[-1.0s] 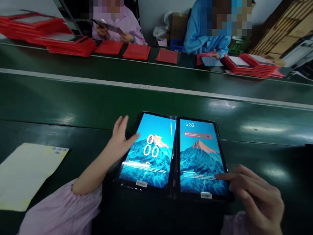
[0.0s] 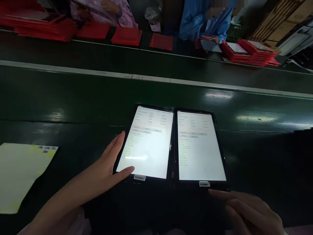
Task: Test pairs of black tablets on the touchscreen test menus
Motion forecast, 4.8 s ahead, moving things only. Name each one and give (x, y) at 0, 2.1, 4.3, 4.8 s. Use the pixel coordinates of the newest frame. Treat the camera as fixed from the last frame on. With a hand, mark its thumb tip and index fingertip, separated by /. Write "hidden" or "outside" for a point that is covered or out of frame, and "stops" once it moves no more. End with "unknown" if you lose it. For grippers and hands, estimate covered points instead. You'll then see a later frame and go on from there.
left hand: (129, 160)/(118, 131) (122, 159)/(121, 134) unknown
right hand: (224, 200)/(213, 202) (206, 189)/(193, 188) (200, 153)/(187, 149) (220, 144)/(224, 159)

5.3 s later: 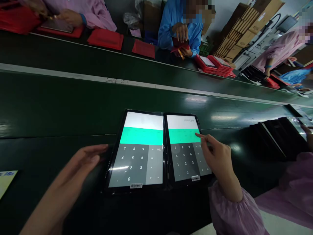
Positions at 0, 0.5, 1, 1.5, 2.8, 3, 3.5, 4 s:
left hand: (98, 149)/(104, 146) (110, 154)/(113, 141) (122, 136)/(122, 125) (126, 141)/(122, 120) (121, 122)/(122, 115) (125, 117)/(125, 110) stops
right hand: (201, 139)/(203, 151) (154, 145)/(148, 138) (156, 141)/(151, 138) (147, 148)/(139, 144) (185, 129)/(181, 138) (187, 127)/(179, 132) (191, 127)/(187, 139) (176, 140)/(168, 147)

